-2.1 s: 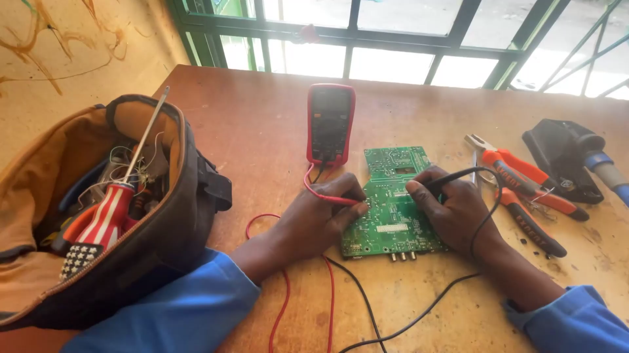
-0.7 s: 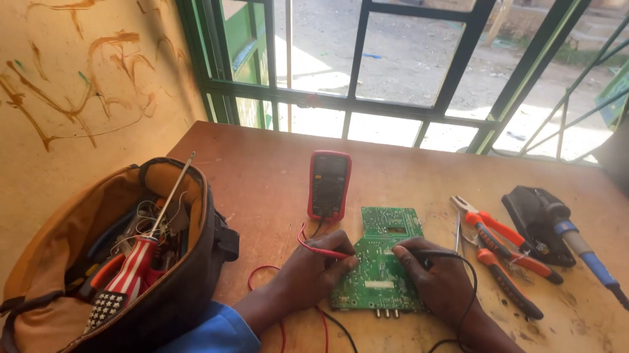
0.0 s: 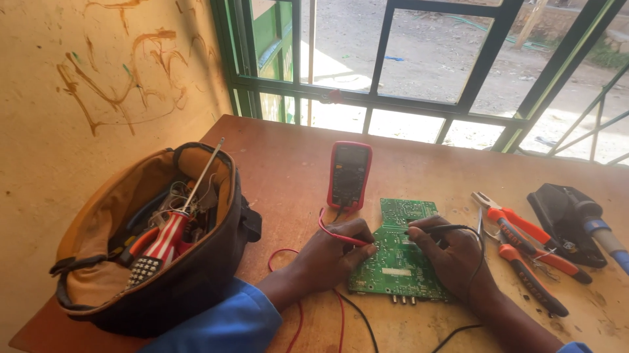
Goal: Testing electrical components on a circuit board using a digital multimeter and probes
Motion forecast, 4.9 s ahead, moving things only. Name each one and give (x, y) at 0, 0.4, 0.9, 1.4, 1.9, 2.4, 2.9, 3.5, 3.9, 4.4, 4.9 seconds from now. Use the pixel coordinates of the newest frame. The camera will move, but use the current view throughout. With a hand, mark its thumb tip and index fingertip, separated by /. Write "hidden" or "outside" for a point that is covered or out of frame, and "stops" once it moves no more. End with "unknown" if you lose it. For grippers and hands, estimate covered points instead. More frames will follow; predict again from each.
red multimeter probe: (352, 240) (352, 244) (352, 245) (354, 246) (361, 236) (367, 242) stops
black multimeter probe: (435, 229) (440, 230) (434, 237) (435, 238) (430, 247) (430, 249) (431, 250) (429, 253) stops
left hand: (373, 250)/(366, 249) (375, 252)/(372, 248) (369, 255)/(376, 245) (369, 255)/(375, 246) (375, 241)/(382, 232) (384, 243)/(388, 233) (387, 240)/(387, 237) (387, 244)/(387, 238) (386, 245)/(386, 237) (386, 247)/(387, 236) (392, 245)/(385, 238)
right hand: (412, 231)/(409, 234) (414, 230)/(410, 229) (411, 231)/(408, 225) (412, 231)/(410, 226) (412, 241)/(411, 233) (412, 243)/(410, 235) (413, 244)/(411, 235) (408, 246)/(409, 234) stops

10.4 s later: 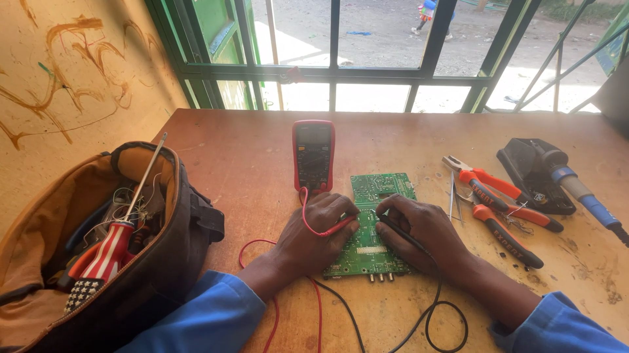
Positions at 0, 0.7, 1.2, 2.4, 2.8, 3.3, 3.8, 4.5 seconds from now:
red multimeter probe: (339, 227) (338, 226) (337, 220) (320, 225) (322, 230) (324, 230) (330, 235) (324, 231)
left hand: (361, 224)/(357, 217) (360, 223)/(356, 215) (359, 221)/(356, 213) (340, 224)/(343, 223) (340, 232)/(343, 231) (342, 231)/(347, 229) (354, 234)/(352, 233) (344, 228)/(345, 227)
right hand: (381, 226)/(376, 214) (379, 226)/(375, 213) (380, 227)/(375, 213) (372, 235)/(364, 223) (371, 235)/(366, 226) (370, 235)/(365, 226) (370, 234)/(365, 227) (369, 234)/(360, 225)

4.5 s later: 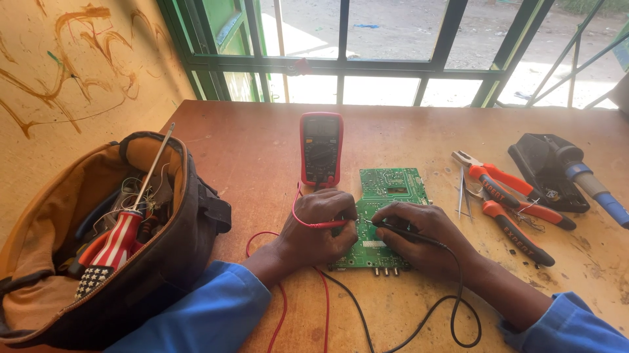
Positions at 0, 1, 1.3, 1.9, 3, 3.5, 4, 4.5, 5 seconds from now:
black multimeter probe: (399, 230) (400, 224) (400, 224) (399, 224) (399, 226) (398, 226) (399, 227) (399, 228) (450, 195)
right hand: (377, 229)/(368, 219) (380, 222)/(375, 210) (380, 222)/(374, 210) (379, 221)/(373, 210) (377, 223)/(370, 210) (377, 224)/(370, 210) (376, 223)/(370, 210) (376, 224)/(368, 210) (435, 188)/(427, 192)

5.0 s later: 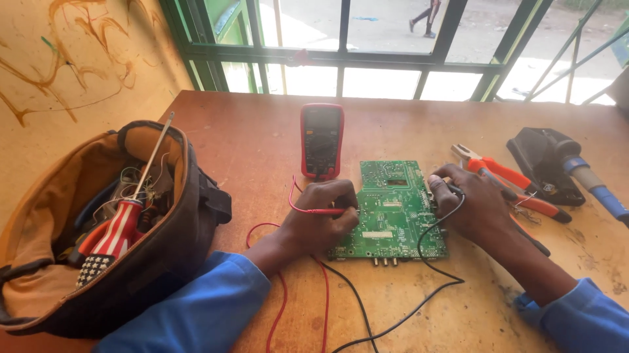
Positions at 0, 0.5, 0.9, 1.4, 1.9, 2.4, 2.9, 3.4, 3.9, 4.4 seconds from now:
green circuit board: (389, 212) (407, 200) (420, 196) (372, 195) (389, 217) (400, 224) stops
red multimeter probe: (327, 212) (327, 207) (343, 226) (318, 201) (309, 198) (335, 211) (354, 206) (352, 193) stops
black multimeter probe: (452, 187) (467, 154) (477, 156) (427, 252) (406, 266) (447, 195) (427, 191) (428, 190) (421, 197) (446, 178)
left hand: (351, 212)/(349, 212) (360, 208)/(363, 210) (387, 223)/(401, 225) (349, 203)/(363, 217) (335, 185)/(336, 189) (352, 207)/(355, 195) (368, 210)/(372, 201) (366, 198)/(371, 195) (368, 199)/(369, 198) (367, 203)/(367, 201)
right hand: (437, 180)/(429, 185) (472, 160)/(464, 151) (495, 169)/(469, 149) (399, 234)/(399, 232) (363, 265)/(394, 251) (447, 171)/(429, 187) (407, 190)/(403, 193) (412, 187)/(405, 200) (401, 194)/(399, 202) (423, 180)/(424, 186)

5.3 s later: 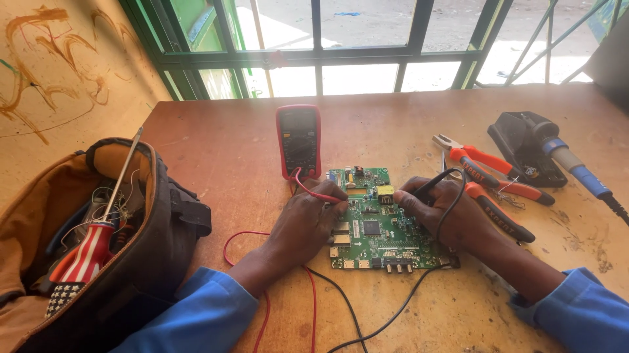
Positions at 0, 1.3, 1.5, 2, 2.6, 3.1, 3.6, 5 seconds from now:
black multimeter probe: (426, 187) (433, 177) (433, 176) (433, 176) stops
right hand: (399, 192)/(397, 204) (404, 182)/(406, 203) (406, 183)/(407, 205) (407, 179)/(413, 205) (408, 181)/(414, 206) (405, 182)/(412, 204) stops

